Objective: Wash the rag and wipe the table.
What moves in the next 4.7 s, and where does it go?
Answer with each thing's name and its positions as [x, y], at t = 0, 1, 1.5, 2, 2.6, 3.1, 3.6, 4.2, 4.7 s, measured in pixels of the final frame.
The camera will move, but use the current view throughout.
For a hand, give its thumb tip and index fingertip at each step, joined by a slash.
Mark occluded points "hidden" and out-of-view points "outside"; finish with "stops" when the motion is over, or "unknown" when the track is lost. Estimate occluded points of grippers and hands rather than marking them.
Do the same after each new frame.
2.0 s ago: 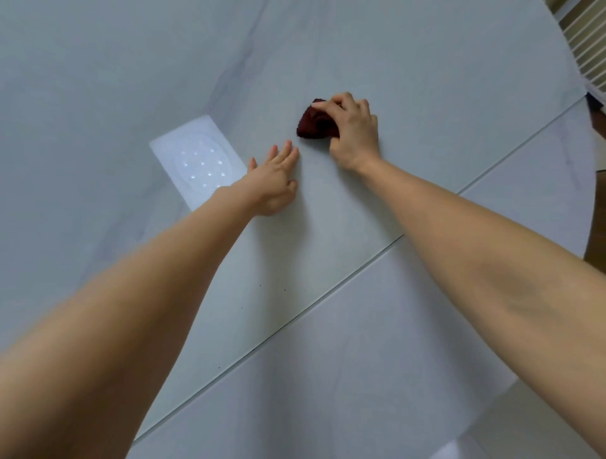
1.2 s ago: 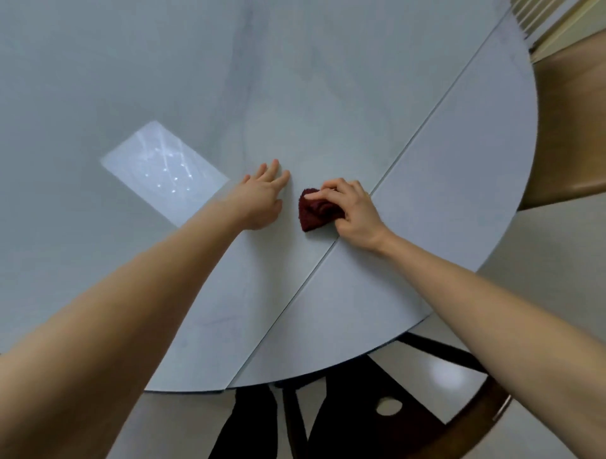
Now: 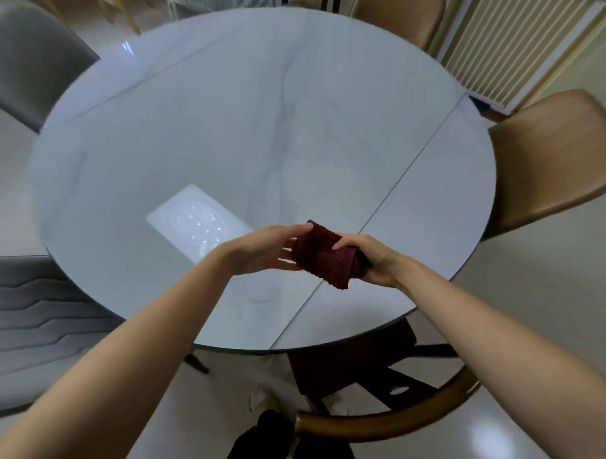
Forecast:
dark red rag: [327, 256] [188, 196] [287, 145] [344, 130] [293, 129] [248, 139] [210, 129] [131, 166] [157, 195]
left hand: [312, 229]/[320, 243] [198, 185]/[193, 191] [268, 134]/[272, 143] [297, 146]/[301, 129] [277, 145]/[282, 127] [228, 141]/[229, 124] [194, 144]/[193, 129] [83, 171]/[95, 167] [71, 180]/[84, 166]
right hand: [332, 248]/[316, 248] [154, 221]/[197, 166] [282, 155]/[297, 135] [341, 139]/[347, 123] [294, 138]/[294, 123] [251, 152]/[248, 136] [211, 137]/[209, 127] [128, 170]/[130, 162] [163, 208]/[156, 182]

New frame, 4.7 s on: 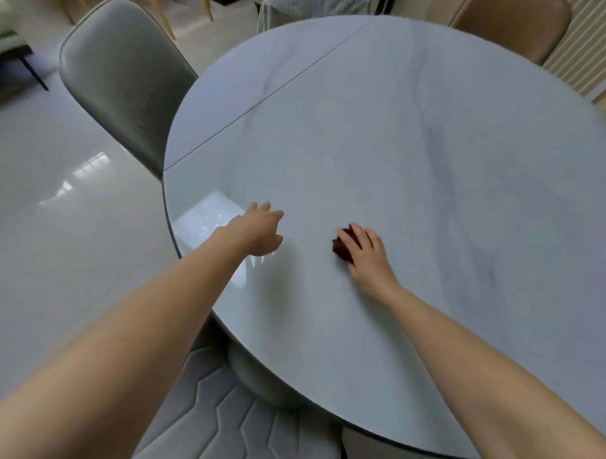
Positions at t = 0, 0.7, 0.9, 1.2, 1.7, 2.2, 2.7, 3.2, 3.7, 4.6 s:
dark red rag: [345, 244] [337, 137] [333, 161] [353, 219] [344, 398] [53, 287] outside outside hidden outside
left hand: [277, 233]/[277, 212] [327, 188]/[320, 166] [324, 194]/[316, 171] [327, 243]/[320, 215] [281, 355]/[285, 325] [22, 305]/[44, 279] outside unknown
right hand: [353, 260]/[342, 230] [345, 147]/[343, 129] [342, 171]/[332, 158] [364, 230]/[352, 210] [335, 394]/[347, 394] [42, 273]/[49, 280] outside unknown

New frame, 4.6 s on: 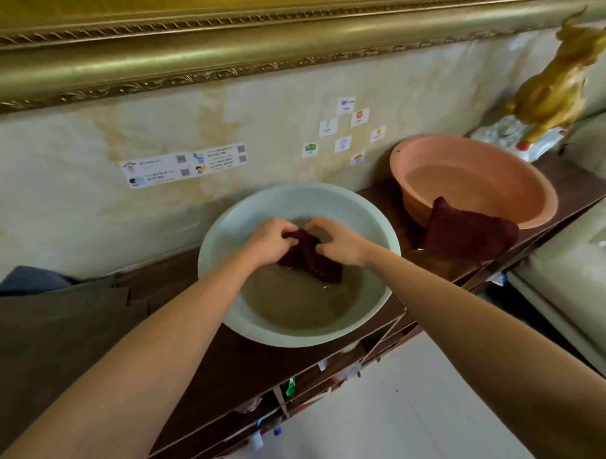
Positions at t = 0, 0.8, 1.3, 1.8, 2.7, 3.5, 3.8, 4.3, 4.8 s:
dark red rag: [310, 255] [303, 226] [302, 232] [300, 239] [307, 254] [303, 253] [287, 261] [265, 228] [284, 224]
left hand: [295, 240]/[301, 240] [288, 183]/[290, 177] [290, 166]/[285, 177] [270, 180]/[267, 185] [289, 239]/[297, 247] [299, 240]/[306, 240] [269, 248]/[287, 238] [237, 204]/[261, 186] [234, 210]/[246, 190]
right hand: [317, 248]/[303, 234] [315, 194]/[332, 202] [312, 239]/[309, 233] [318, 206]/[325, 209] [316, 222]/[314, 224] [305, 223]/[300, 223] [314, 263]/[289, 225] [277, 256]/[269, 230] [294, 172]/[301, 183]

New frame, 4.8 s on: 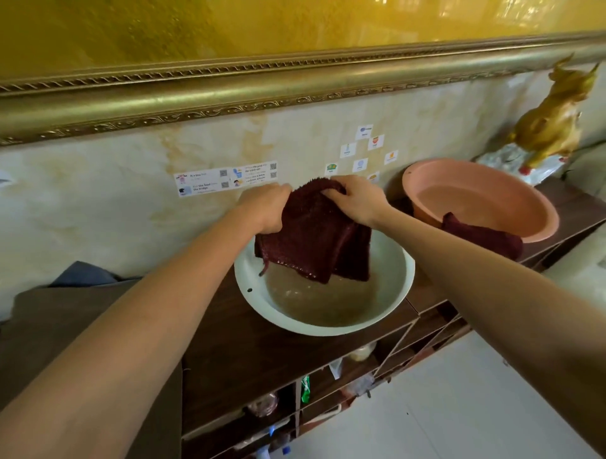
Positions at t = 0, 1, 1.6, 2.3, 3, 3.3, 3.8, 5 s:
dark red rag: [313, 232] [310, 252] [333, 222] [319, 252] [322, 249] [321, 246] [303, 256] [318, 243]
left hand: [271, 218]/[282, 202] [292, 234]/[306, 238] [354, 253]/[347, 237] [334, 222]/[336, 234] [331, 274]/[328, 267] [316, 260]/[315, 253] [322, 267]/[323, 264] [306, 248]/[307, 245]
right hand: [324, 188]/[329, 197] [316, 268]/[311, 255] [337, 187]/[321, 184] [341, 245]/[327, 233] [322, 253]/[317, 233] [327, 268]/[326, 256] [317, 250]/[301, 224] [321, 264]/[322, 259]

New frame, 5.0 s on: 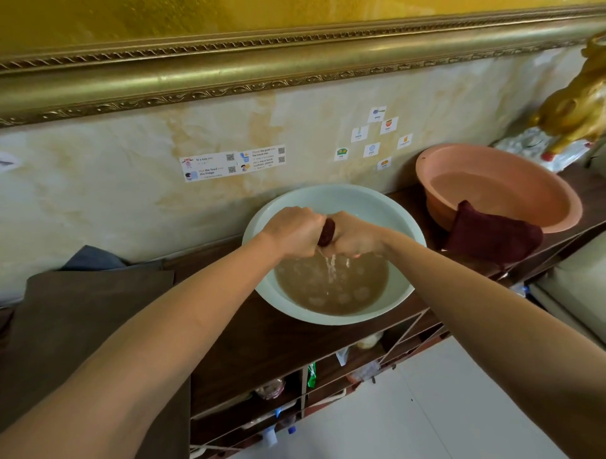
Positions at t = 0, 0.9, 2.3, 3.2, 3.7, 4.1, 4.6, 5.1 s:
dark red rag: [326, 232] [216, 261] hidden hidden hidden hidden hidden hidden
dark red rag: [492, 235] [492, 235] [490, 239] [495, 190] [479, 205] [479, 209] [489, 173] [475, 199]
left hand: [314, 236]/[315, 233] [222, 273]/[210, 260] [476, 210]/[458, 200] [481, 164]/[476, 163] [472, 207]/[462, 189] [463, 191]/[456, 180] [477, 158]/[473, 153] [469, 205]/[457, 189]
right hand: [329, 252]/[329, 248] [215, 267]/[204, 250] [504, 220]/[527, 233] [518, 168]/[511, 164] [474, 205]/[469, 187] [483, 189]/[471, 183] [500, 158]/[494, 154] [477, 207]/[464, 188]

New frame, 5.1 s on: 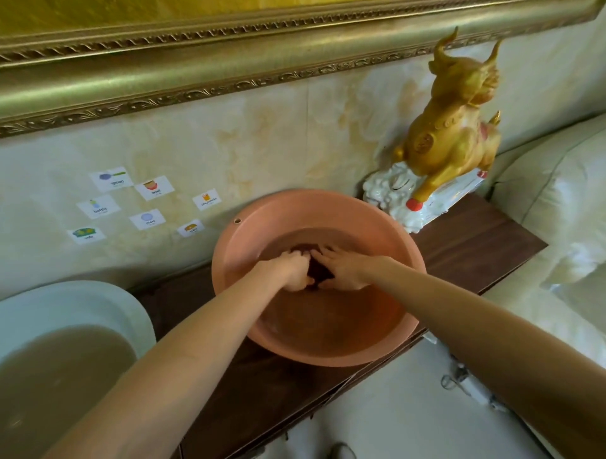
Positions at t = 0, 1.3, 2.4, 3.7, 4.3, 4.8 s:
dark red rag: [318, 270] [297, 245] [316, 224] [346, 221] [498, 332] hidden
left hand: [310, 279]/[305, 250] [304, 270]/[312, 257] [317, 240]/[317, 236] [352, 246]/[345, 216] [529, 316]/[530, 315] unknown
right hand: [319, 282]/[313, 249] [334, 242]/[310, 224] [318, 224]/[307, 206] unknown

